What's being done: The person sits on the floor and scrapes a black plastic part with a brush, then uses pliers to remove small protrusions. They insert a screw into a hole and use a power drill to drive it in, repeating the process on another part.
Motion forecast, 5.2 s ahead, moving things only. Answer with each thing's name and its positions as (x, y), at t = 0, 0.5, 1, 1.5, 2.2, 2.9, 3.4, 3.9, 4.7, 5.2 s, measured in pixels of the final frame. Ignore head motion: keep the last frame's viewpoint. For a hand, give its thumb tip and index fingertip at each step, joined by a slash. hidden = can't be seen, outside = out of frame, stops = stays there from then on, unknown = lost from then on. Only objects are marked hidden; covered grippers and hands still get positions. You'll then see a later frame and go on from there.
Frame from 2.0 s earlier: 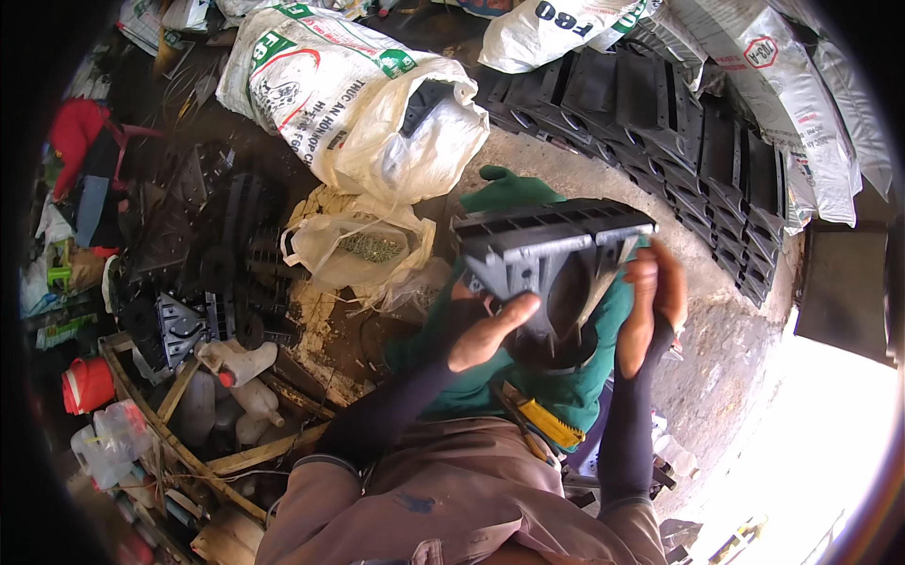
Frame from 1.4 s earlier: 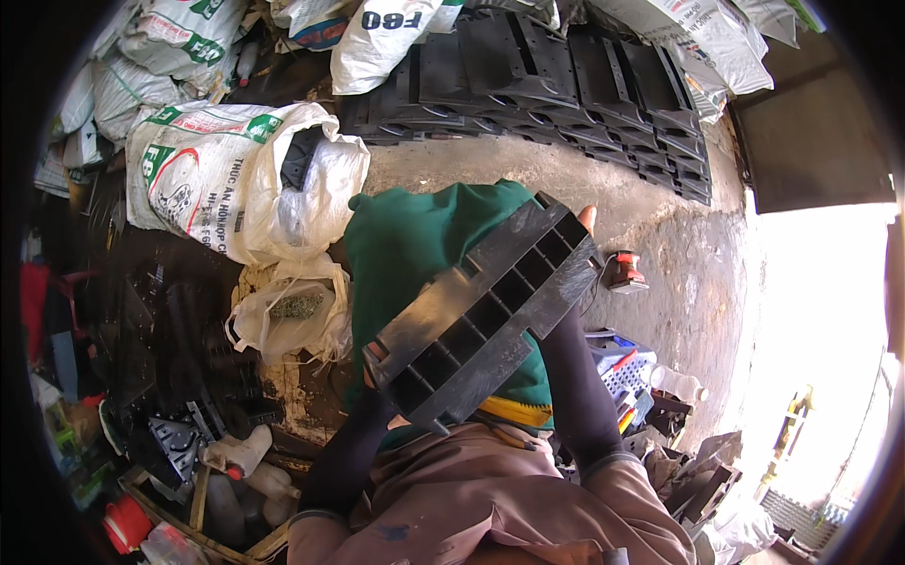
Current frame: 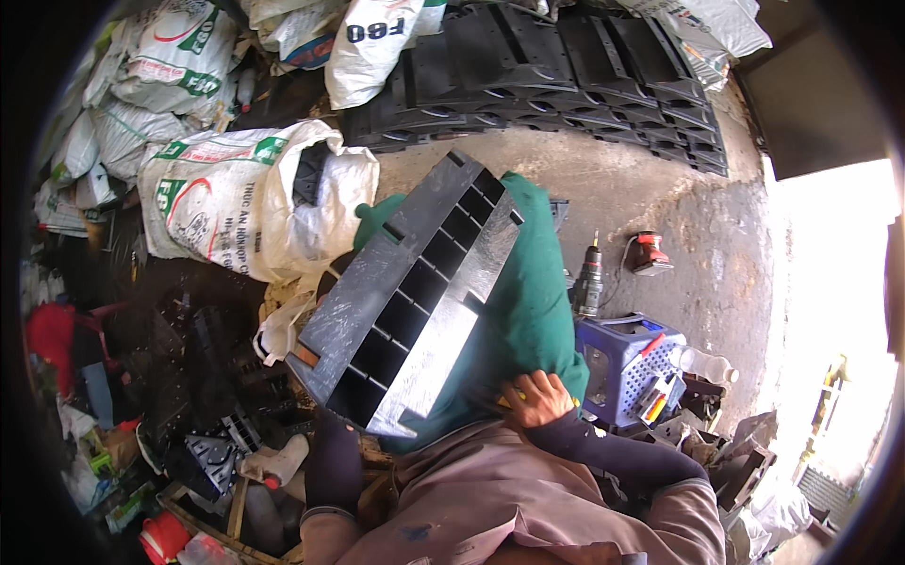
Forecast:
black triangular plastic part: (407, 294) (374, 315) (376, 319) (370, 314) (362, 321) (359, 319) (324, 292) (480, 252) (467, 262) (467, 262)
yellow utility knife: (512, 400) (521, 385) (430, 334) (426, 324) (407, 332) (422, 308) (477, 360) (522, 394) stops
left hand: (367, 344)/(363, 314) (331, 360)/(322, 330) (339, 354)/(333, 321) (342, 352)/(339, 317) (331, 362)/(334, 320) (331, 394)/(317, 312) (322, 349)/(298, 310) (440, 237)/(438, 229) (333, 334)/(331, 340) (354, 312)/(355, 313)
right hand: (503, 409)/(511, 392) (520, 383)/(509, 361) (418, 347)/(452, 256) (415, 333)/(439, 246) (401, 343)/(424, 248) (394, 327)/(405, 304) (469, 381)/(475, 367) (557, 311)/(563, 290) (540, 350)/(541, 344) (534, 424)/(533, 410)

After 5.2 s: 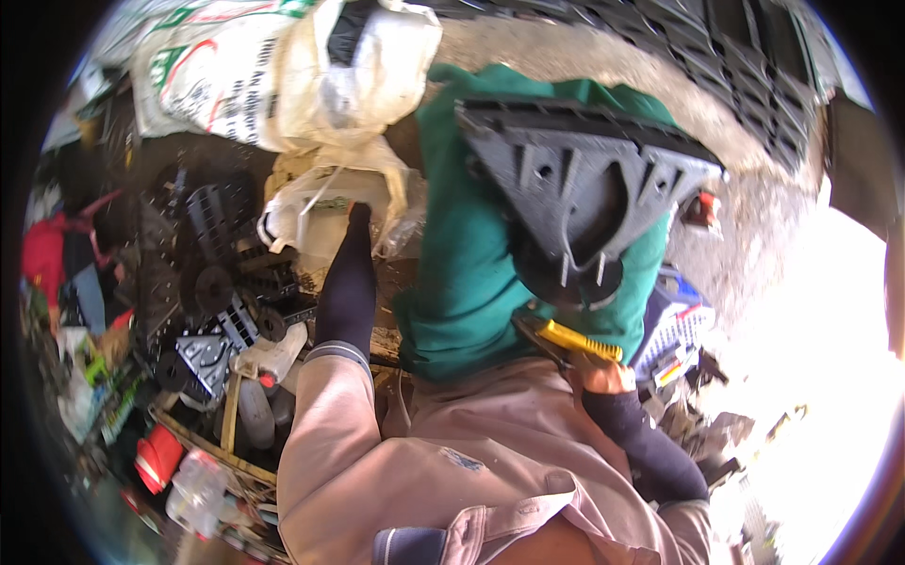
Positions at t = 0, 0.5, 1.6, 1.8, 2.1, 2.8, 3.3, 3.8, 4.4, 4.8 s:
long-nose pliers: (547, 345) (544, 340) (551, 343) (550, 340) (548, 338) (645, 419) (686, 344) (668, 299) (698, 197) (691, 179)
handful of small screws: hidden hidden hidden hidden (355, 203) (336, 211) hidden hidden hidden hidden
left hand: (378, 190)/(378, 191) (347, 191)/(351, 186) (390, 182)/(391, 187) (375, 182)/(379, 185) (337, 197)/(342, 194) (322, 202)/(331, 194) (319, 208)/(336, 217) (644, 302)/(576, 334) (616, 141)/(603, 153) (620, 141)/(608, 149)
right hand: (572, 369)/(577, 354) (553, 367)/(559, 344) (553, 363)/(561, 343) (554, 367)/(562, 348) (555, 364)/(563, 347) (629, 443)/(611, 398) (671, 350)/(656, 339) (630, 320)/(625, 302) (690, 206)/(683, 204) (681, 187)/(677, 188)

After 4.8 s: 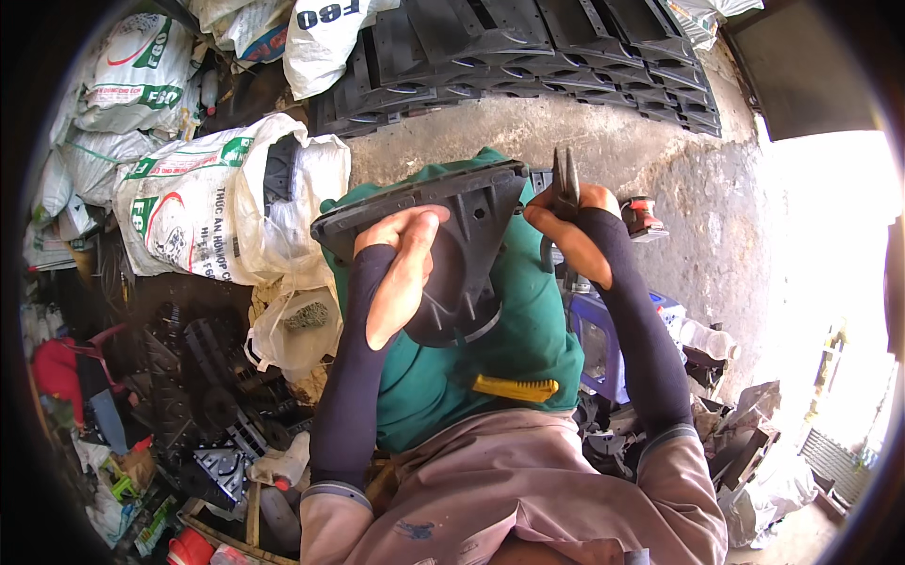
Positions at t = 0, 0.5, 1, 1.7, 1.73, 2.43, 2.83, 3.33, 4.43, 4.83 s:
black triangular plastic part: (441, 247) (439, 247) (441, 248) (440, 250) (440, 250) (439, 246) (437, 247) (425, 232) (434, 251) (430, 252)
long-nose pliers: (563, 201) (565, 197) (551, 191) (607, 208) (610, 217) (617, 270) (618, 255) (527, 270) (548, 221) (519, 237)
handful of small screws: hidden hidden hidden hidden hidden hidden (403, 251) (441, 305) (399, 260) (395, 259)
left hand: (431, 212)/(444, 218) (433, 212)/(442, 218) (434, 209)/(443, 216) (431, 219)/(442, 226) (429, 218)/(442, 224) (427, 209)/(445, 213) (414, 227)/(445, 215) (448, 253)/(473, 266) (400, 227)/(428, 219) (408, 222)/(429, 223)
right hand: (533, 216)/(537, 217) (535, 214)/(543, 216) (529, 205)/(536, 204) (578, 214)/(572, 210) (574, 221)/(568, 216) (554, 232)/(567, 207) (559, 233)/(563, 210) (487, 286)/(477, 267) (521, 246)/(525, 242) (508, 249)/(521, 245)

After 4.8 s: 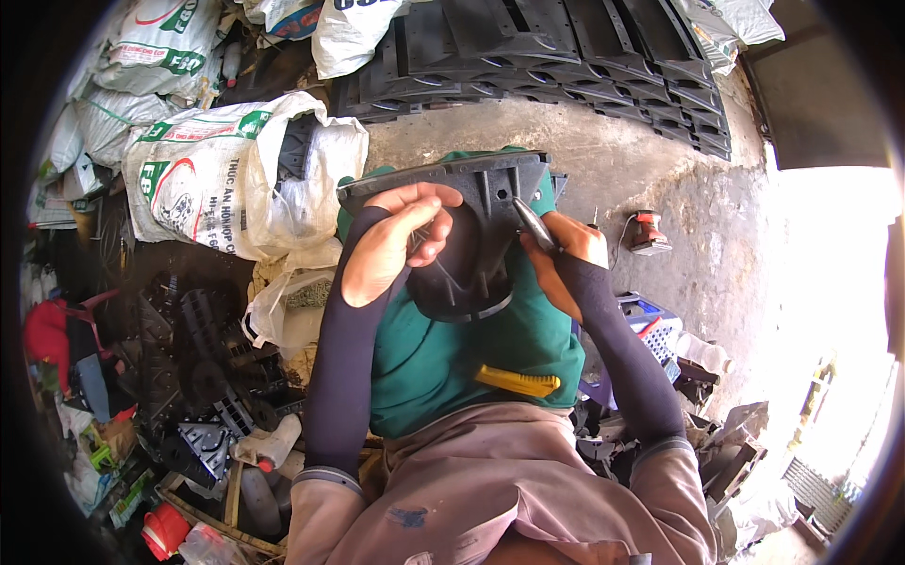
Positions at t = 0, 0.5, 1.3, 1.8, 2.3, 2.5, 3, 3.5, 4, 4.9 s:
long-nose pliers: (537, 230) (546, 225) (583, 286) (581, 251) (547, 224) (550, 215) (590, 304) (551, 252) (555, 293) (558, 270)
handful of small screws: (419, 237) hidden hidden hidden hidden hidden hidden hidden hidden (373, 212)
left hand: (437, 202)/(455, 206) (469, 220)/(471, 218) (393, 178)/(421, 195) (397, 172)/(423, 197) (401, 173)/(424, 199) (404, 174)/(424, 200) (398, 163)/(421, 192) (395, 164)/(420, 189) (392, 167)/(420, 193) (382, 171)/(415, 192)
right hand: (526, 241)/(539, 239) (526, 240)/(538, 239) (560, 286)/(574, 275) (547, 267)/(560, 260) (524, 235)/(527, 229) (529, 236)/(539, 237) (543, 288)/(573, 259) (535, 272)/(558, 236) (541, 295)/(560, 252) (545, 278)/(564, 235)

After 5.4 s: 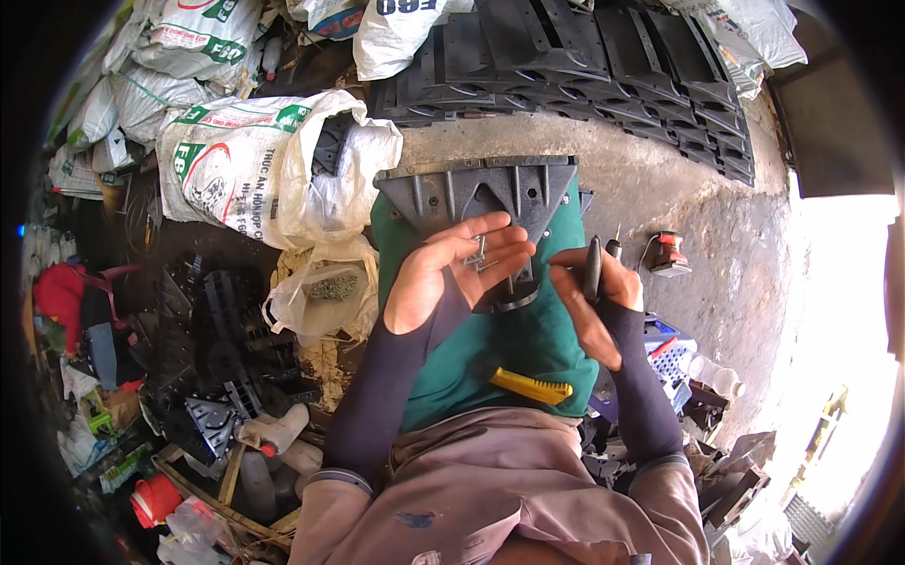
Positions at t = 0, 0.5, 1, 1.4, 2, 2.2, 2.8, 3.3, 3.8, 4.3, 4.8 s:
long-nose pliers: (593, 273) (505, 247) (566, 259) (551, 259) (627, 273) (635, 289) (592, 322) (581, 331) (634, 314) (496, 248) (520, 226)
handful of small screws: (477, 256) (458, 239) (439, 222) (444, 214) (439, 194) (444, 195) (450, 211) (444, 213) (440, 220) (476, 270) (411, 259)
left hand: (472, 242)/(505, 224) (478, 233)/(507, 220) (446, 188)/(474, 196) (451, 171)/(479, 195) (447, 165)/(476, 170) (450, 163)/(478, 172) (451, 172)/(477, 179) (448, 173)/(467, 185) (444, 176)/(467, 191) (435, 215)/(499, 218) (408, 223)/(433, 220)
right hand: (550, 281)/(558, 264) (491, 273)/(496, 253) (540, 283)/(545, 277) (529, 286)/(545, 280) (619, 257)/(601, 247) (604, 282)/(604, 268) (555, 309)/(566, 295) (579, 331)/(580, 305) (591, 296)/(597, 278) (499, 273)/(507, 253) (516, 252)/(522, 245)

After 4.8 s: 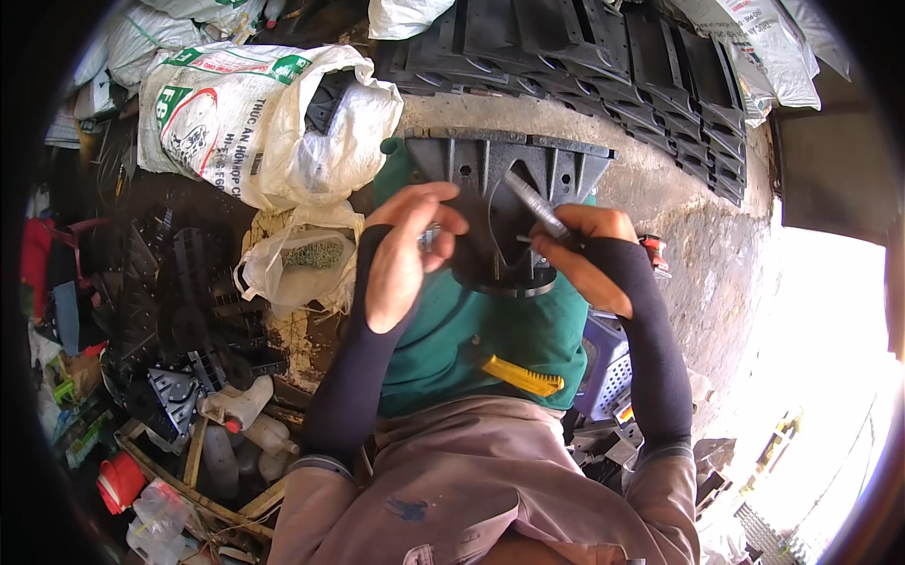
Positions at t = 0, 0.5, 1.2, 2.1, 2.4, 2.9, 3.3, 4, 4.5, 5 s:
long-nose pliers: (547, 216) (501, 238) (488, 240) (573, 304) (645, 277) (644, 273) (657, 276) (659, 281) (646, 285) (631, 287)
handful of small screws: (428, 236) hidden hidden hidden (406, 261) hidden hidden hidden hidden hidden
left hand: (434, 196)/(454, 196) (470, 259)/(464, 268) (461, 250)/(460, 258) (475, 246)/(461, 261) (401, 264)/(432, 229) (470, 230)/(480, 219) (516, 216)/(521, 215) (505, 217)/(510, 214) (516, 221)/(519, 213) (512, 220)/(517, 212)
right hand: (541, 243)/(545, 235) (525, 254)/(530, 247) (520, 257)/(519, 245) (542, 299)/(556, 266) (634, 272)/(612, 253) (638, 262)/(609, 247) (659, 263)/(629, 249) (656, 267)/(624, 252) (637, 270)/(611, 251) (611, 275)/(603, 253)

